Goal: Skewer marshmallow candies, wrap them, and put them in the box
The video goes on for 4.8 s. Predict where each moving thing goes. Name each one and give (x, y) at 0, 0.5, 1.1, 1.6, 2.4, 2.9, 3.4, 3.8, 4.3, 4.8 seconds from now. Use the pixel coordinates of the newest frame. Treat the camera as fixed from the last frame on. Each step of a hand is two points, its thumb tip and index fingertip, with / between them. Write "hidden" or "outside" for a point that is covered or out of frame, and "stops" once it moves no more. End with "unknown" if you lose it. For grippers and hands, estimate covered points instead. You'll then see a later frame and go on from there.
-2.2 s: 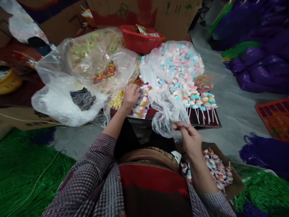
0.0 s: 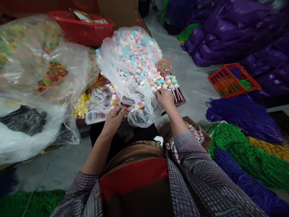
marshmallow skewer: (153, 85) (156, 85) (143, 93) (144, 104) (141, 112) (136, 113) (124, 110) (119, 110) stops
clear printed candy wrapper: (134, 108) (126, 102) (119, 103) (122, 108) (134, 113) (134, 112) (118, 108) (112, 104) (113, 104) (116, 104)
left hand: (128, 107)/(127, 113) (121, 105)/(121, 106) (113, 105)/(115, 106) (118, 107)/(120, 108) (129, 112)/(131, 111) (140, 113)/(140, 110) (108, 97)/(115, 94) (117, 97)/(119, 91) (106, 93)/(116, 91) (117, 95)/(127, 97)
right hand: (156, 92)/(155, 93) (157, 92)/(156, 95) (155, 103)/(154, 104) (161, 105)/(159, 105) (156, 111)/(156, 111) (146, 114)/(147, 117) (140, 116)/(140, 118) (132, 119)/(132, 124) (133, 121)/(130, 118) (130, 118)/(128, 122)

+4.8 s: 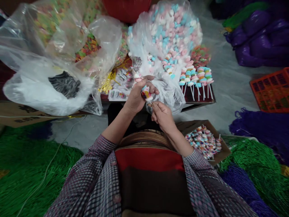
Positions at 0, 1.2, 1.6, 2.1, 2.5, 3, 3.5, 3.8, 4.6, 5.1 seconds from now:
marshmallow skewer: (144, 90) (135, 83) (136, 86) (137, 83) (136, 82) (136, 87) (140, 78) (144, 76) (141, 79) (143, 81)
clear printed candy wrapper: (141, 83) (131, 78) (132, 81) (134, 79) (133, 77) (131, 80) (139, 75) (142, 74) (140, 76) (142, 78)
left hand: (146, 73)/(154, 78) (149, 82)/(148, 86) (125, 68)/(136, 70) (128, 72)/(143, 73) (144, 82)/(147, 84) (130, 67)/(138, 75) (143, 86)/(142, 86) (146, 91)/(144, 93) (142, 91)/(140, 89) (142, 93)/(142, 94)

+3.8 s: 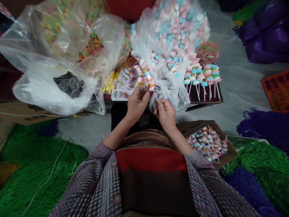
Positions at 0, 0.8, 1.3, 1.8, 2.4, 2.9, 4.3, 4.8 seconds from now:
marshmallow skewer: (147, 75) (144, 78) (146, 80) (146, 79) (144, 80) (143, 82) (143, 81) (140, 83)
clear printed candy wrapper: (145, 73) (143, 75) (145, 77) (144, 76) (143, 78) (142, 81) (141, 79) (139, 81)
left hand: (149, 91)/(147, 92) (145, 90)/(143, 89) (145, 92)/(145, 93) (144, 90)/(145, 89) (143, 90)/(145, 92) (145, 95)/(146, 97) (151, 94)/(147, 101) (149, 80)/(153, 78)
right hand: (157, 100)/(154, 103) (155, 103)/(153, 104) (155, 104)/(152, 101) (155, 105)/(152, 99) (154, 105)/(151, 99) (152, 101)/(150, 97) (152, 99)/(149, 104) (150, 103)/(148, 107)

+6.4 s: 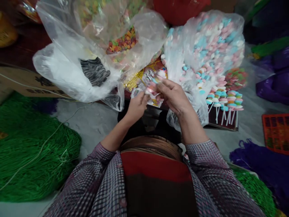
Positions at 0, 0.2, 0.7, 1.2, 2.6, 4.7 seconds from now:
marshmallow skewer: (155, 83) (127, 76) (126, 76) (126, 77) (127, 78) (158, 79)
clear printed candy wrapper: (155, 83) (127, 74) (126, 75) (126, 75) (127, 77) (158, 78)
gold twist tie: hidden hidden hidden hidden (145, 77) (155, 92)
left hand: (151, 92)/(147, 99) (131, 82)/(133, 92) (129, 83)/(132, 90) (129, 82)/(132, 90) (130, 83)/(132, 91) (154, 87)/(153, 97)
right hand: (154, 83)/(152, 83) (144, 79)/(144, 83) (147, 79)/(145, 81) (141, 77)/(142, 78) (145, 78)/(144, 80) (156, 94)/(154, 97)

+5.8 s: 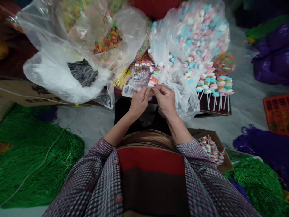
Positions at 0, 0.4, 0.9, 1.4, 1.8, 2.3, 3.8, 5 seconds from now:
marshmallow skewer: (155, 77) (153, 90) (141, 95) (157, 94) (167, 109) (219, 143) hidden hidden
clear printed candy wrapper: (155, 76) (153, 90) (141, 95) (157, 94) (167, 109) (219, 143) hidden hidden
gold twist tie: (150, 88) (160, 90) (155, 93) (155, 98) (177, 105) hidden hidden hidden
clear printed candy wrapper: hidden hidden hidden hidden hidden hidden (142, 79) (158, 82)
left hand: (150, 89)/(148, 96) (144, 77)/(157, 86) (142, 73)/(151, 91) (159, 89)/(158, 97) (176, 110)/(177, 105) (174, 101)/(182, 90) (137, 68)/(137, 72) (155, 79)/(148, 86)
right hand: (152, 87)/(151, 91) (159, 85)/(158, 90) (156, 91)/(153, 94) (161, 96)/(158, 97) (183, 103)/(172, 101) (228, 149)/(225, 148) (190, 112)/(185, 110) (168, 75)/(167, 79)

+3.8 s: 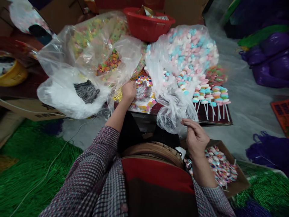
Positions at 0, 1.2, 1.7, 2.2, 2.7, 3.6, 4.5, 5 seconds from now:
clear printed candy wrapper: (141, 92) (154, 97) (152, 101) (163, 103) (157, 98) (157, 98) (143, 101) (145, 102)
marshmallow skewer: (224, 96) (224, 96) (224, 96) (224, 96) (224, 95) (225, 95) (210, 78) (206, 76)
left hand: (135, 83)/(136, 87) (151, 94)/(146, 100) (153, 95)/(147, 102) (161, 100)/(154, 104) (149, 90)/(145, 101) (151, 89)/(146, 102) (141, 95)/(137, 101) (143, 96)/(141, 100)
right hand: (188, 125)/(182, 123) (162, 90)/(162, 93) (160, 96)/(161, 98) (176, 98)/(174, 110) (225, 101)/(218, 102) (233, 114)/(227, 111) (223, 78)/(220, 80) (225, 73)/(222, 75)

